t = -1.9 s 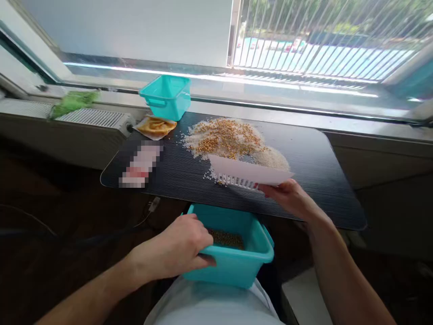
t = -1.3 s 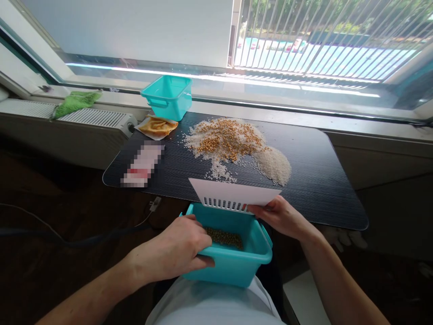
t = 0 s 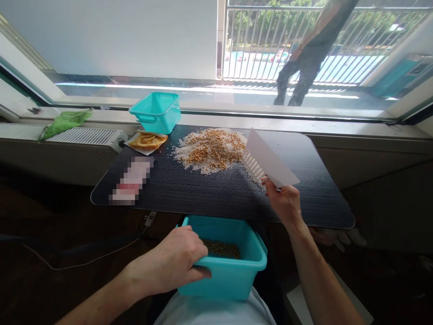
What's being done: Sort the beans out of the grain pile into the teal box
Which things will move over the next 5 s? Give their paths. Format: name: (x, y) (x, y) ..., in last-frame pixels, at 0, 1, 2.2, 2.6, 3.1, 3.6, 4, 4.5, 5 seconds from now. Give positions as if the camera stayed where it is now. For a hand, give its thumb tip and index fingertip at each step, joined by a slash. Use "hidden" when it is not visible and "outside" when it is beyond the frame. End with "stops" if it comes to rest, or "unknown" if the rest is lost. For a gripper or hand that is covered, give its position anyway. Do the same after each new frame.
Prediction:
white slotted plastic scraper: (266, 162) (244, 181) (241, 169) (233, 178) (231, 178) (238, 169) (233, 178) (212, 184) (238, 161)
teal plastic box with beans: (222, 258) (221, 256) (220, 255) (220, 255) (206, 250) (210, 251) (211, 252) (208, 251) (207, 249)
left hand: (207, 273)/(192, 269) (205, 269)/(191, 267) (204, 272)/(189, 268) (203, 271)/(189, 268) (190, 268)/(176, 268) (196, 267)/(181, 266) (195, 268)/(182, 266) (192, 267)/(179, 265) (193, 264)/(178, 265)
right hand: (265, 179)/(261, 182) (250, 196)/(247, 192) (249, 182)/(247, 182) (241, 191)/(237, 187) (242, 191)/(239, 189) (246, 182)/(243, 181) (243, 189)/(239, 186) (224, 195)/(218, 188) (245, 178)/(243, 178)

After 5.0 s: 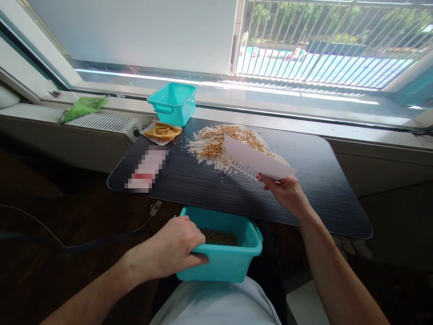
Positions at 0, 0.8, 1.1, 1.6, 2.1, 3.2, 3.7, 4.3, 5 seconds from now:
white slotted plastic scraper: (254, 160) (245, 165) (251, 168) (248, 174) (236, 180) (238, 160) (237, 161) (239, 160) (234, 167)
teal plastic box with beans: (219, 244) (221, 245) (222, 245) (222, 245) (220, 245) (212, 240) stops
left hand: (204, 257)/(190, 256) (206, 259)/(192, 256) (206, 258)/(193, 255) (206, 259)/(193, 257) (205, 259)/(192, 256) (196, 254)/(185, 253) stops
right hand: (261, 177)/(257, 177) (253, 177)/(250, 180) (259, 182)/(257, 186) (256, 190)/(251, 186) (247, 192)/(240, 186) (247, 175)/(245, 176) (244, 176)/(242, 177) (245, 177)/(243, 178) (243, 183)/(240, 185)

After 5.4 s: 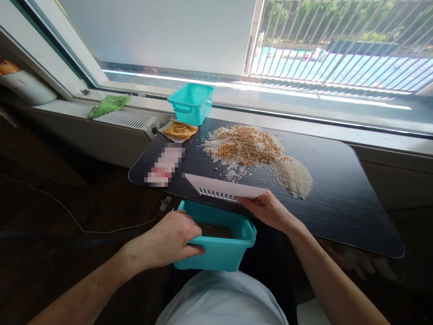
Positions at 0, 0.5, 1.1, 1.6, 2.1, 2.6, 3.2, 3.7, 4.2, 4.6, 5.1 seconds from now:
white slotted plastic scraper: (223, 190) (228, 169) (229, 174) (284, 172) (304, 168) (280, 173) (271, 173) (265, 176) (268, 169) (250, 171) (234, 204)
teal plastic box with beans: (215, 236) (206, 231) (210, 236) (228, 249) (251, 256) (248, 253) (243, 250) (224, 241) (225, 240) (219, 236) (216, 235)
left hand: (201, 247)/(187, 248) (193, 245)/(182, 245) (196, 250)/(186, 247) (216, 255)/(203, 252) (235, 258)/(222, 252) (232, 259)/(221, 251) (228, 255)/(218, 248) (209, 245)/(199, 242) (212, 247)/(202, 243) (206, 244)/(195, 241) (205, 246)/(195, 243)
right hand: (238, 199)/(231, 196) (239, 181)/(238, 182) (234, 190)/(232, 195) (282, 190)/(276, 197) (304, 185)/(295, 188) (288, 188)/(283, 188) (281, 185)/(275, 184) (276, 188)/(271, 184) (276, 183)/(273, 185) (260, 179)/(255, 179) (251, 214)/(242, 210)

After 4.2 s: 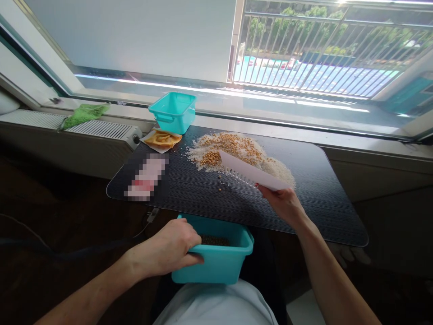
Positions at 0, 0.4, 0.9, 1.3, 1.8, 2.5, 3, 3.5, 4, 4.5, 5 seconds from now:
white slotted plastic scraper: (251, 173) (234, 177) (219, 211) (261, 169) (255, 175) (247, 181) (247, 179) (238, 179) (246, 186) (243, 182) (223, 188)
teal plastic box with beans: (212, 249) (206, 246) (203, 245) (220, 255) (221, 255) (223, 255) (223, 254) (223, 253) (222, 253) (221, 252) (211, 250)
left hand: (199, 258)/(188, 255) (193, 256)/(182, 254) (192, 258)/(181, 256) (206, 266)/(194, 263) (206, 265)/(196, 262) (209, 264)/(197, 261) (208, 264)/(197, 260) (207, 265)/(196, 260) (207, 264)/(197, 260) (207, 264)/(196, 260) (197, 263)/(185, 261)
right hand: (258, 187)/(256, 189) (243, 185)/(239, 184) (236, 220)/(227, 216) (267, 182)/(266, 187) (262, 187)/(260, 190) (257, 193)/(252, 187) (257, 192)/(254, 191) (249, 191)/(244, 187) (256, 198)/(250, 192) (253, 196)/(248, 188) (238, 199)/(232, 196)

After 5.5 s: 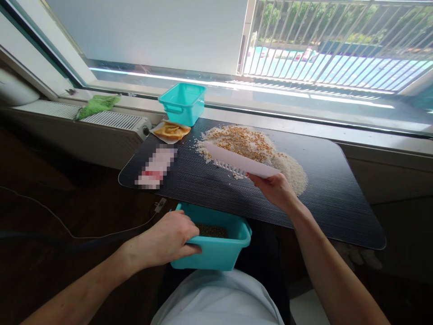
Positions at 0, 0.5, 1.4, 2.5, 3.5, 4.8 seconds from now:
white slotted plastic scraper: (239, 162) (245, 160) (249, 184) (236, 206) (247, 171) (261, 171)
teal plastic box with beans: (210, 237) (205, 234) (212, 236) (220, 241) (225, 244) (228, 242)
left hand: (197, 248)/(186, 246) (192, 244)/(182, 244) (199, 250)/(188, 247) (206, 253)/(196, 249) (210, 254)/(199, 251) (215, 253)/(202, 249)
right hand: (249, 176)/(248, 179) (254, 174)/(257, 182) (260, 198)/(254, 195) (250, 219)/(247, 221) (258, 182)/(254, 178) (268, 187)/(264, 186)

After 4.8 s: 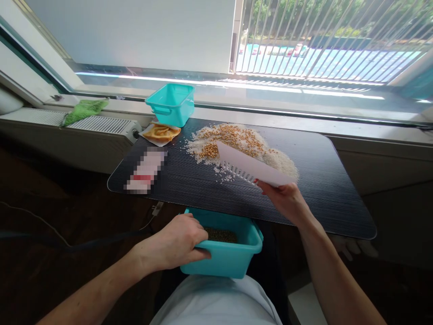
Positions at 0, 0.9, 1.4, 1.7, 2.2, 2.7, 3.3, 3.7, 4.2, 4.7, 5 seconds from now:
white slotted plastic scraper: (252, 168) (236, 177) (249, 171) (250, 157) (233, 163) (243, 169) (236, 165) (232, 169) (226, 185) (200, 197) (245, 173)
teal plastic box with beans: (221, 242) (215, 239) (216, 240) (215, 240) (216, 240) (216, 241) (215, 240) (214, 239) (205, 236) (190, 230) (204, 237)
left hand: (208, 253)/(194, 250) (201, 251)/(189, 248) (201, 253)/(189, 249) (201, 251)/(189, 250) (200, 251)/(189, 249) (201, 252)/(190, 248) (201, 251)/(189, 249) (199, 251)/(188, 249) (191, 250)/(179, 248) (178, 248)/(165, 246) (190, 253)/(177, 247)
right hand: (259, 183)/(256, 183) (246, 189)/(240, 183) (257, 186)/(252, 182) (256, 172)/(257, 179) (242, 177)/(241, 178) (250, 184)/(248, 183) (244, 179)/(243, 181) (242, 183)/(238, 180) (235, 200)/(229, 193) (213, 206)/(209, 207) (248, 188)/(245, 184)

